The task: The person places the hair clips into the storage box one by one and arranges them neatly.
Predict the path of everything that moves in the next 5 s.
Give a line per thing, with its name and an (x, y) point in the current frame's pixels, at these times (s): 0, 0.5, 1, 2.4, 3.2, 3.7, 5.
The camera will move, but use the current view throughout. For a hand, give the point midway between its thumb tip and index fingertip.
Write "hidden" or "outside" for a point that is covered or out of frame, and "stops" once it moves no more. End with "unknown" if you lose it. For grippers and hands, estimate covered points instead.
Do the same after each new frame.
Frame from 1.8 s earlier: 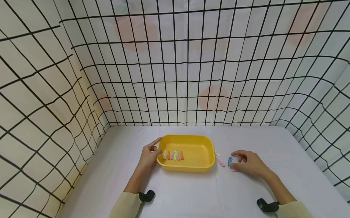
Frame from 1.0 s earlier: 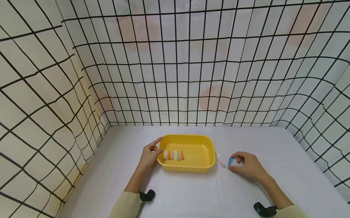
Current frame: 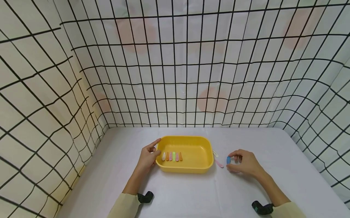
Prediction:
blue hair clip: (229, 160) (227, 156) (221, 151) (190, 150) (185, 155) stops
right hand: (230, 161) (228, 157) (222, 152) (192, 151) (187, 156) (186, 157) (191, 149)

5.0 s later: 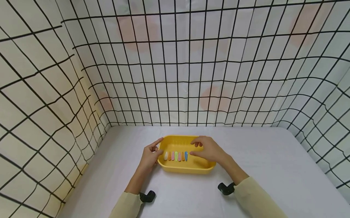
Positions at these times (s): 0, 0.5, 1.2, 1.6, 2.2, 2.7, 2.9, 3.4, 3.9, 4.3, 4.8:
right hand: (193, 149) (204, 147) (224, 148) (230, 153) (238, 164) (240, 168) (242, 165) (243, 162) (238, 163) (239, 165) (239, 166)

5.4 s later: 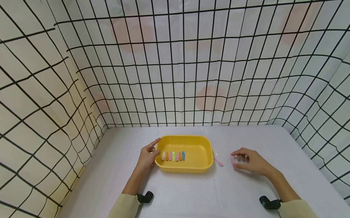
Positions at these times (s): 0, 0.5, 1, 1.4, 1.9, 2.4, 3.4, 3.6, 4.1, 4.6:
pink hair clip: (232, 160) (226, 151) (213, 145) (204, 145) (194, 145) (189, 146) (187, 155) stops
right hand: (234, 160) (227, 152) (216, 146) (206, 146) (196, 147) (191, 147) (189, 155) (189, 156) (189, 157) (189, 153)

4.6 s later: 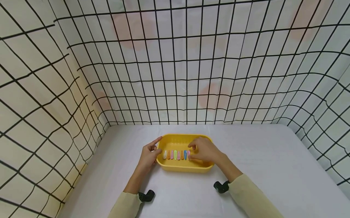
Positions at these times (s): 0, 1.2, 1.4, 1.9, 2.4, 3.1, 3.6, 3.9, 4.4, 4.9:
pink hair clip: (222, 162) (222, 162) (222, 162) (222, 162) (221, 161) (221, 161) (221, 161) (221, 160) (222, 155) (221, 148)
right hand: (191, 152) (222, 150) (225, 152) (227, 159) (224, 160) (223, 161) (223, 161) (223, 160) (223, 155) (223, 149)

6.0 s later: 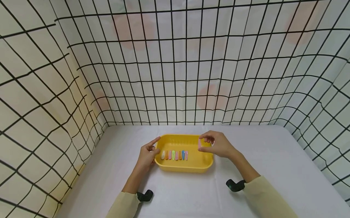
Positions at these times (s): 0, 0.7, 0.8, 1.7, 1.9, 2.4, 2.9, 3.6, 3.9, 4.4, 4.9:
pink hair clip: (200, 144) (192, 151) (191, 151) (190, 155) stops
right hand: (201, 145) (193, 150) (193, 150) (192, 156) (193, 157) (193, 157) (192, 153) (209, 141) (215, 142) (218, 148) (218, 152)

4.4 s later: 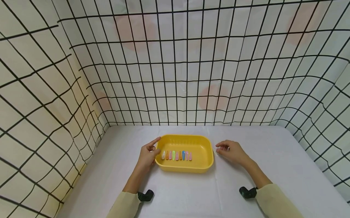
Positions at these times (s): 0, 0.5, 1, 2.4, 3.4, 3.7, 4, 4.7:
white hair clip: (215, 153) (215, 152) (216, 152) (218, 153) (218, 153) (219, 153) (219, 153) (220, 147)

